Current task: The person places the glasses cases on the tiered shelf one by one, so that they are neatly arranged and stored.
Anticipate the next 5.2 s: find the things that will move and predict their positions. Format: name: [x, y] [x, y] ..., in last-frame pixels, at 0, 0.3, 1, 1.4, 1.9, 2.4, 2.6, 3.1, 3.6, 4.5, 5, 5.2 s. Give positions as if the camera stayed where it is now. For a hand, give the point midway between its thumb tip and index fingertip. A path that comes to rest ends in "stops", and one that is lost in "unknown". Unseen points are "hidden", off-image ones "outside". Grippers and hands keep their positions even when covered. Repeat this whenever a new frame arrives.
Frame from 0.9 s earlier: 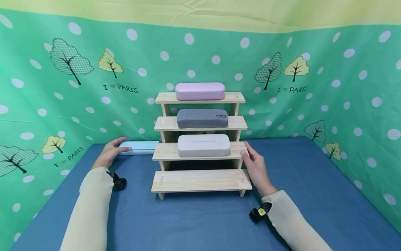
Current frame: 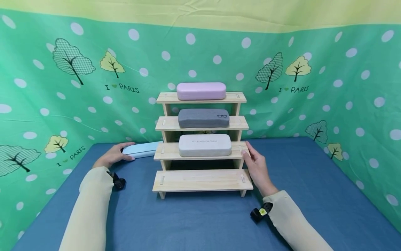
light blue glasses case: [143, 150] [143, 150] [140, 149] [134, 148] [128, 145] [123, 144] [129, 146] [164, 162] [188, 170] [204, 176] stops
left hand: [130, 151] [130, 153] [127, 150] [119, 149] [111, 148] [106, 148] [112, 149] [145, 164] [171, 171] [189, 176] stops

